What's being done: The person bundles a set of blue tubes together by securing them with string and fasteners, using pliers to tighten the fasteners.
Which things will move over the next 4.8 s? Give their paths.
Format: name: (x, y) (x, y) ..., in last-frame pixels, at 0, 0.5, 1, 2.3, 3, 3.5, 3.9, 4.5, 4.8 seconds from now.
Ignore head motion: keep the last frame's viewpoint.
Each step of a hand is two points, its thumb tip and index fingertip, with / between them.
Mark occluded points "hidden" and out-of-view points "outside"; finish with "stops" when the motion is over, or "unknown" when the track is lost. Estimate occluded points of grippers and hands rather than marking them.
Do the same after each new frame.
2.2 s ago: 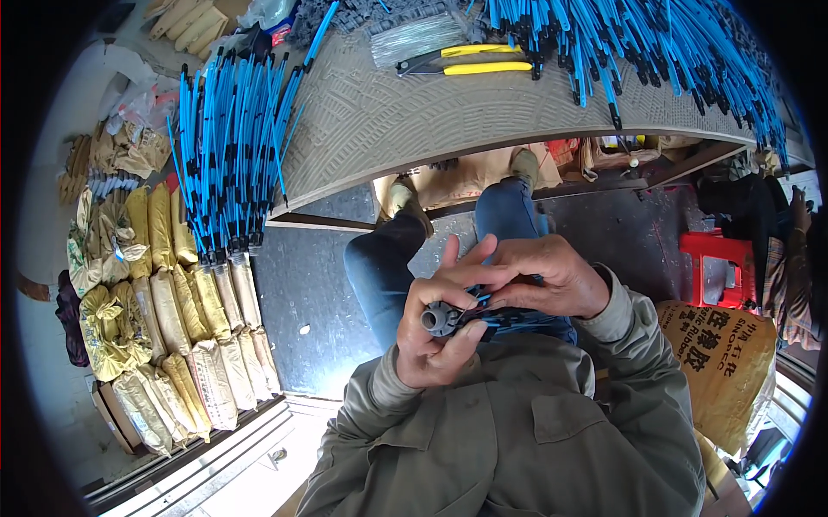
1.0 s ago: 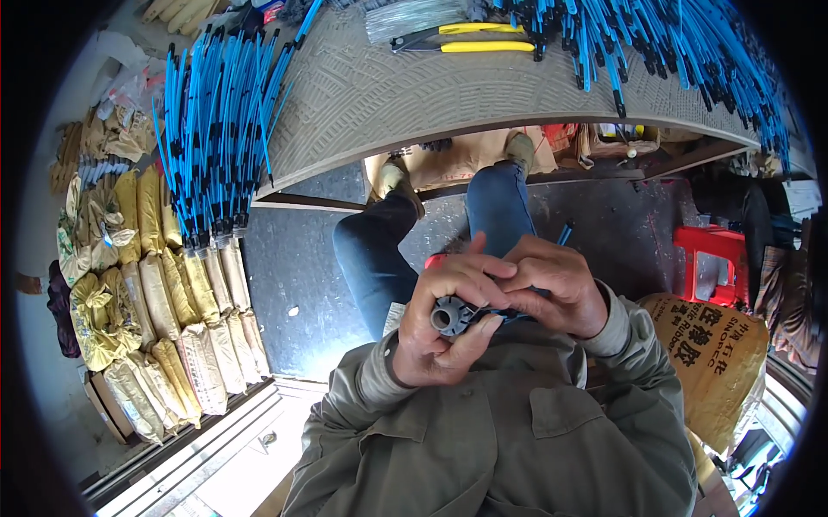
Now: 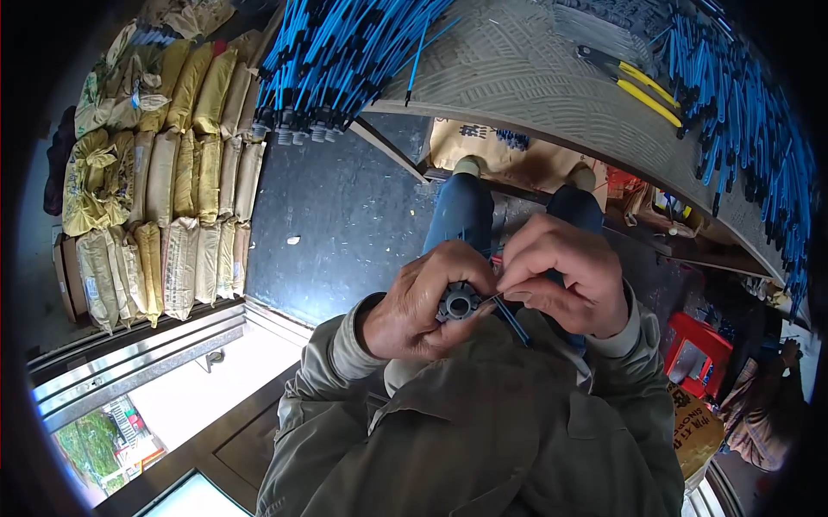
bundle of blue ribs with gray hub: (468, 300) (430, 217) (438, 240) (451, 260) (446, 260) (455, 265) (452, 260) (463, 303) (452, 300)
yellow-handled pliers: (629, 84) (620, 79) (622, 89) (560, 241) (533, 272) (564, 228) (546, 239) (580, 331) (554, 315)
left hand: (485, 307)/(486, 281) (437, 214)/(425, 190) (455, 243)/(443, 219) (466, 264)/(454, 228) (458, 261)/(448, 232) (465, 270)/(460, 240) (459, 265)/(453, 235) (504, 340)/(514, 272) (488, 364)/(506, 287)
right hand: (505, 299)/(505, 278) (642, 99)/(657, 95) (630, 108)/(649, 106) (587, 233)/(570, 199) (542, 282)/(542, 259) (548, 195)/(552, 177) (553, 203)/(563, 192) (598, 362)/(575, 338) (566, 331)/(561, 277)

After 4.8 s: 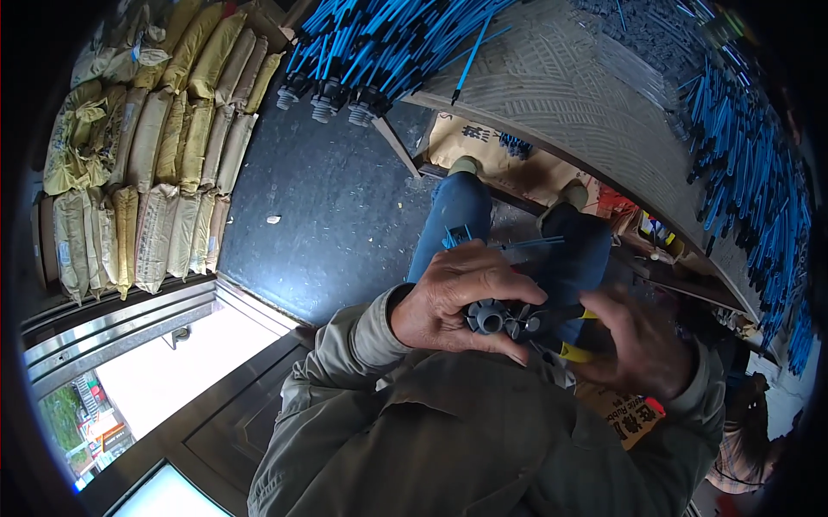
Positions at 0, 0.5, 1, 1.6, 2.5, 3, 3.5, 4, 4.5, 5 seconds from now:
bundle of blue ribs with gray hub: (481, 308) (470, 294) (473, 288) (492, 292) (492, 268) (474, 306) (463, 285) (423, 298) (423, 320) (444, 310)
yellow-handled pliers: (572, 328) (550, 326) (558, 319) (583, 314) (585, 239) (530, 261) (505, 230) (551, 230) (551, 282) (567, 311)
left hand: (510, 372)/(540, 300) (492, 359)/(524, 288) (486, 366)/(512, 286) (505, 360)/(528, 274) (449, 356)/(537, 203) (408, 318)/(397, 239) (496, 319)/(479, 227) (456, 324)/(452, 265) (467, 337)/(456, 300) (486, 324)/(482, 302)
right hand: (580, 343)/(587, 295) (575, 379)/(566, 319) (587, 376)/(565, 323) (601, 361)/(605, 323) (526, 285)/(536, 245) (503, 303)/(499, 284) (485, 273)/(486, 255) (507, 247)/(494, 232) (494, 302)/(491, 287) (490, 341)/(498, 330)

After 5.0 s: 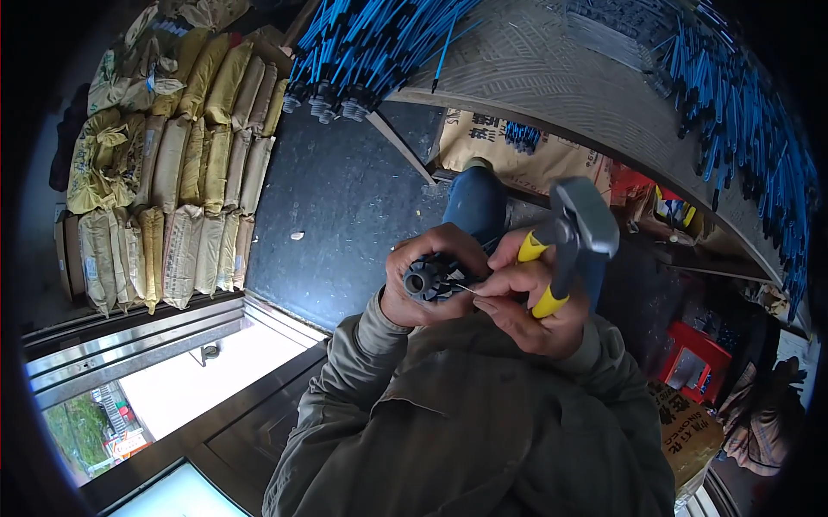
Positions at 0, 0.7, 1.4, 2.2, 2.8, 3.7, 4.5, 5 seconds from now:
bundle of blue ribs with gray hub: (437, 278) (426, 242) (442, 238) (433, 264) (446, 260) (433, 285) (453, 275) (452, 255)
yellow-handled pliers: (554, 262) (532, 231) (546, 229) (530, 254) (548, 236) (525, 297) (544, 303) (549, 250)
left hand: (481, 291)/(473, 267) (469, 242)/(452, 222) (478, 246)/(460, 225) (469, 268)/(463, 247) (476, 259)/(466, 254) (467, 343)/(475, 267) (477, 332)/(491, 258) (499, 305)/(488, 235)
right hand: (480, 302)/(484, 285) (553, 231)/(547, 191) (574, 226)/(571, 192) (535, 238)/(536, 217) (552, 203)/(545, 197) (543, 354)/(539, 278) (612, 349)/(561, 310) (584, 269)/(584, 226)

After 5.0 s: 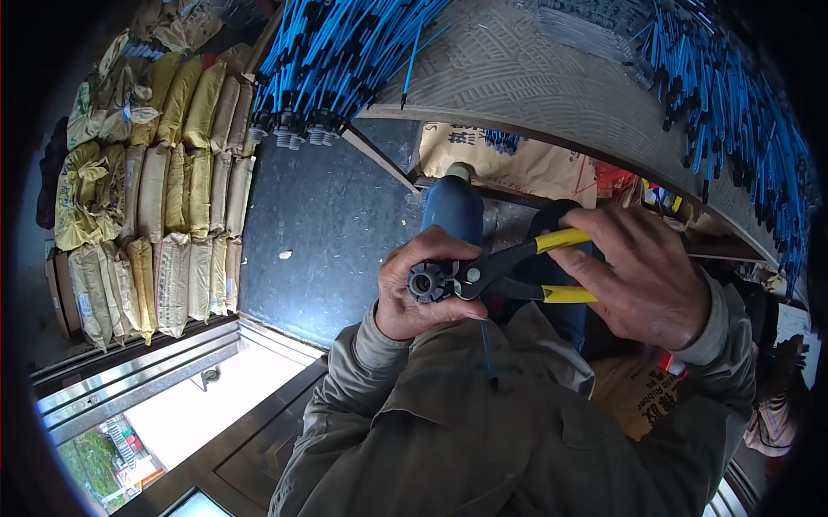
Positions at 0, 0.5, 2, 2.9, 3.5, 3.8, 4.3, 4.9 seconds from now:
bundle of blue ribs with gray hub: (437, 282) (433, 267) (429, 285) (437, 285) (477, 302) (458, 277) (394, 261) (432, 306)
yellow-handled pliers: (537, 268) (523, 268) (525, 298) (526, 287) (599, 300) (569, 288) (596, 88) (596, 95)
left hand: (489, 329)/(473, 258) (481, 310)/(463, 246) (414, 352)/(443, 265) (423, 341)/(458, 256) (493, 359)/(514, 281) (483, 326)/(496, 240) (255, 243)/(276, 201) (382, 238)/(418, 236)
right hand: (575, 283)/(573, 241) (535, 289)/(547, 260) (537, 326)/(534, 293) (543, 313)/(542, 284) (630, 325)/(631, 302) (586, 318)/(588, 296) (597, 121)/(606, 84) (450, 339)/(432, 296)

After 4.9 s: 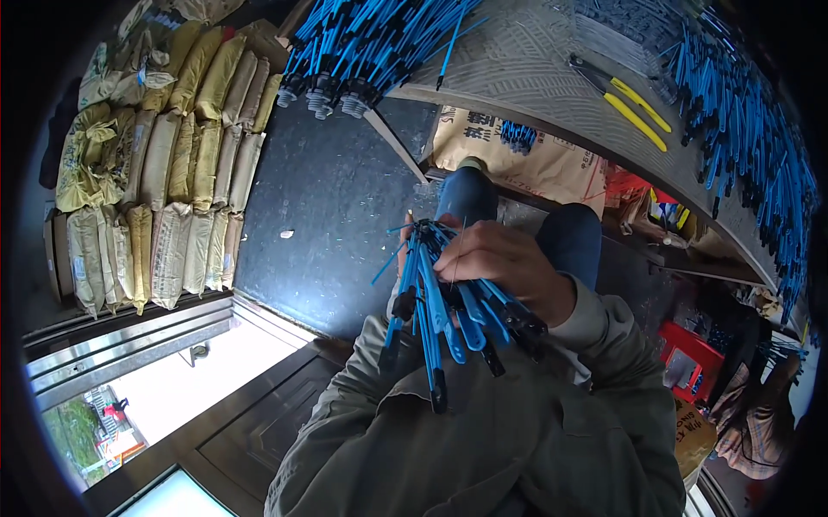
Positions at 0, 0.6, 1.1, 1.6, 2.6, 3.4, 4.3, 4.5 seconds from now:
bundle of blue ribs with gray hub: (442, 291) (473, 272) (498, 321) (489, 332) (495, 295) (476, 250) (497, 256) (510, 284)
gray plastic tube with notched head: hidden hidden hidden hidden hidden hidden (625, 18) (592, 145)
left hand: (392, 220)/(431, 220) (440, 285)/(460, 254) (491, 319)/(483, 307) (479, 314)/(470, 311) (493, 314)/(482, 305) (467, 262)/(488, 244) (485, 268)/(504, 253) (505, 292)/(517, 275)
right hand: (463, 324)/(450, 277) (491, 298)/(490, 259) (505, 340)/(504, 303) (500, 351)/(505, 329) (503, 272)/(520, 271) (652, 15)/(648, 2) (641, 58)/(624, 28) (636, 158)/(607, 118)

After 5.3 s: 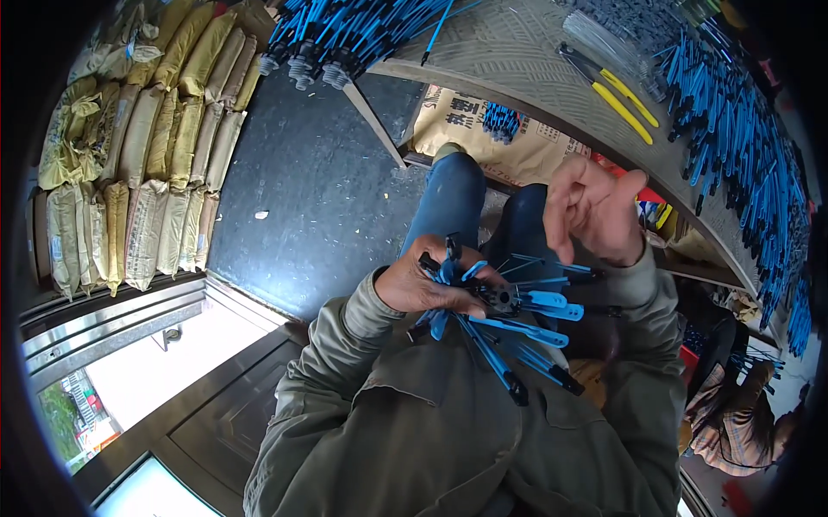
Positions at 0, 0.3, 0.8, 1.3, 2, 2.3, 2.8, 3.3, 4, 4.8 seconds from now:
bundle of blue ribs with gray hub: (489, 310) (484, 301) (487, 309) (489, 300) (488, 303) (482, 302) (478, 302) (488, 311) (472, 333) (466, 336)
gray plastic tube with notched head: (499, 299) (492, 290) (495, 294) (497, 283) (491, 285) (489, 288) (484, 282) (496, 293) (499, 319) (486, 333)
left hand: (479, 311)/(490, 288) (474, 311)/(486, 285) (486, 309)/(483, 281) (483, 311)/(474, 277) (478, 309)/(471, 280) (475, 312)/(466, 283) (476, 306)/(482, 264) (473, 312)/(480, 238) (455, 333)/(458, 323) (455, 346)/(455, 323)
right hand: (610, 224)/(529, 214) (528, 307)/(510, 245) (520, 289)/(502, 274) (509, 279)/(510, 276) (503, 281)/(506, 275) (500, 282)/(503, 274) (484, 304)/(503, 264) (493, 319)/(503, 278) (498, 345)/(507, 306) (488, 352)/(495, 317)

